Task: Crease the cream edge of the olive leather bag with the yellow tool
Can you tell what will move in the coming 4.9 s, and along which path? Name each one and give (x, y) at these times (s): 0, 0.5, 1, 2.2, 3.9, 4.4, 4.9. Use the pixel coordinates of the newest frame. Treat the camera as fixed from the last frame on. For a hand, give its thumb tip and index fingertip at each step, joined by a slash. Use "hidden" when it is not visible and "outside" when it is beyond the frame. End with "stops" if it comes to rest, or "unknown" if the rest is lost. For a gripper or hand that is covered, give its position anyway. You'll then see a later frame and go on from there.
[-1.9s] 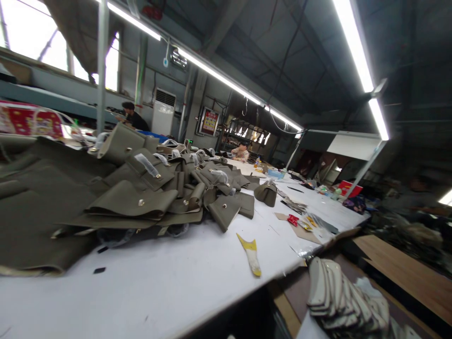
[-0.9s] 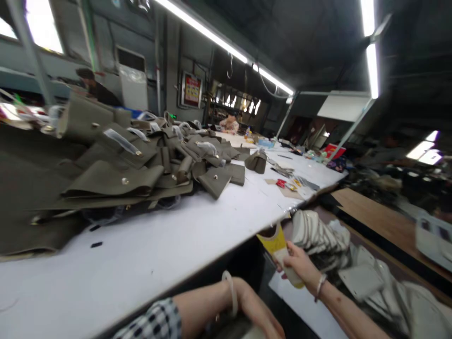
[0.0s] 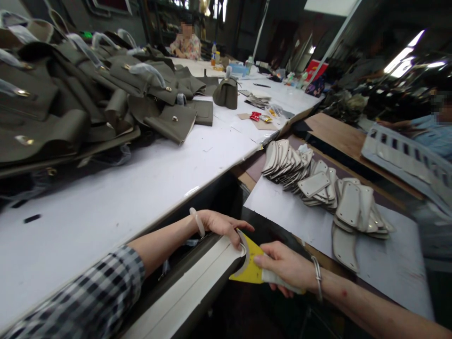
yellow forked creasing tool: (258, 268) (256, 270) (255, 273) (232, 292) hidden hidden (230, 218)
olive leather bag with cream base: (188, 287) (191, 284) (196, 277) (177, 302) (191, 283) (196, 281) (195, 290)
left hand: (240, 253)/(254, 233) (241, 251)/(253, 229) (240, 250)/(254, 229) (224, 233)/(230, 227) (223, 230)/(233, 231) (223, 229)/(234, 236) (224, 233)/(227, 246)
right hand: (253, 258)/(257, 267) (251, 257)/(255, 268) (247, 259)/(250, 269) (234, 268)/(225, 296) unknown

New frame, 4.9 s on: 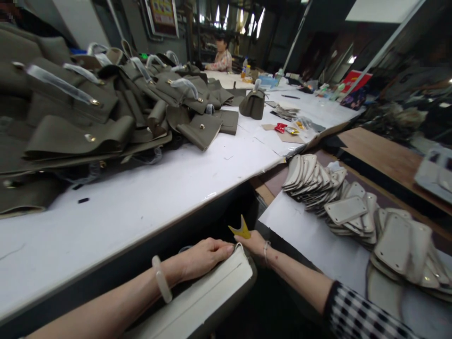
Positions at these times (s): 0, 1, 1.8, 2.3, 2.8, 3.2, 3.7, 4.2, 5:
yellow forked creasing tool: (243, 232) (247, 241) (246, 243) (247, 247) (249, 252) (251, 262) (249, 271) (265, 248) (254, 238)
olive leather bag with cream base: (199, 301) (205, 290) (205, 295) (203, 297) (200, 300) (196, 305) (181, 315) (186, 307) (194, 298)
left hand: (237, 248)/(237, 262) (234, 246)/(231, 224) (235, 246)/(235, 246) (236, 248)/(236, 250) (235, 248)/(237, 247) (237, 248)/(239, 250) (234, 244)/(240, 254) (237, 249)/(243, 249) (235, 249)/(241, 256)
right hand: (239, 232)/(241, 240) (227, 225)/(238, 225) (226, 229)/(238, 229) (229, 231)/(240, 232) (232, 231)/(243, 234) (233, 234)/(244, 240) (236, 241)/(247, 249) (267, 225)/(246, 236) (242, 247)/(235, 234)

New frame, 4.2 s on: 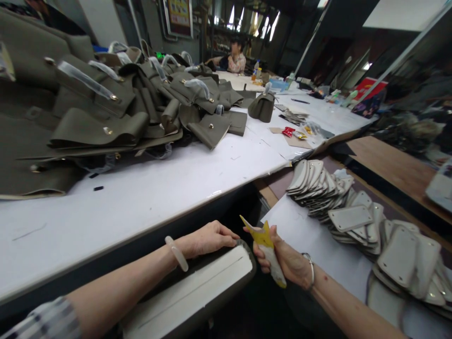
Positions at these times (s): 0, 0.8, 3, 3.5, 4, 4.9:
yellow forked creasing tool: (266, 247) (256, 236) (206, 248) (160, 292) (134, 301) (141, 299)
olive leather bag with cream base: (189, 295) (196, 287) (200, 288) (201, 289) (202, 290) (180, 300)
left hand: (240, 245)/(245, 246) (238, 245)/(243, 252) (138, 284)/(162, 283) unknown
right hand: (270, 224)/(249, 234) (245, 244)/(238, 231) (194, 257)/(211, 247) (127, 282)/(154, 271) (86, 322)/(126, 287) (90, 326)/(127, 292)

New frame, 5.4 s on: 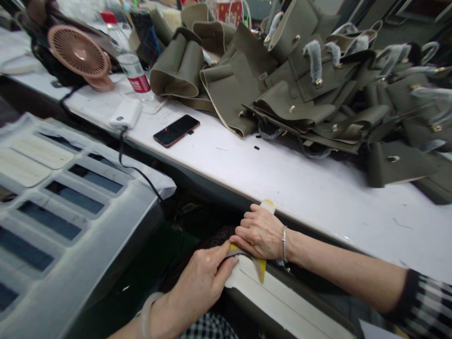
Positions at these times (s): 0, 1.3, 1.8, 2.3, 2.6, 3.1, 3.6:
yellow forked creasing tool: (256, 260) (269, 248) (255, 233) (248, 240) (253, 237) (251, 239) (250, 241)
olive leather bag with cream base: (286, 306) (287, 315) (288, 313) (285, 312) (287, 318) (287, 319) (287, 315)
left hand: (238, 257)/(240, 254) (238, 256)/(248, 243) (237, 260)/(252, 246) (235, 256)/(252, 247) (237, 259)/(254, 247) stops
right hand: (231, 238)/(245, 239) (264, 233)/(266, 247) (240, 245)/(237, 233) (237, 248)/(232, 240) (240, 251)/(236, 236) (239, 250)/(235, 237) (238, 250)/(233, 238)

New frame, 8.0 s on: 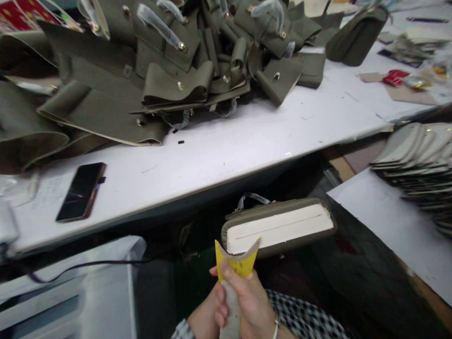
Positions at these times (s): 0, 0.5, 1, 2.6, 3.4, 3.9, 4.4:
yellow forked creasing tool: (234, 279) (235, 276) (239, 288) (250, 282) (304, 156) (322, 114) (327, 123)
right hand: (224, 256)/(213, 270) (226, 256)/(214, 275) (226, 272)/(216, 288) (245, 276)/(230, 289) unknown

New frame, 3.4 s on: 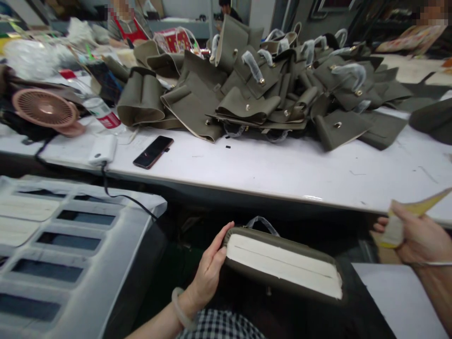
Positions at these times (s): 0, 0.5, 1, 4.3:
yellow forked creasing tool: (335, 207) (375, 176) (378, 187) (378, 187)
left hand: (223, 244)/(229, 224) (225, 243)/(229, 223) (229, 254)/(230, 226) unknown

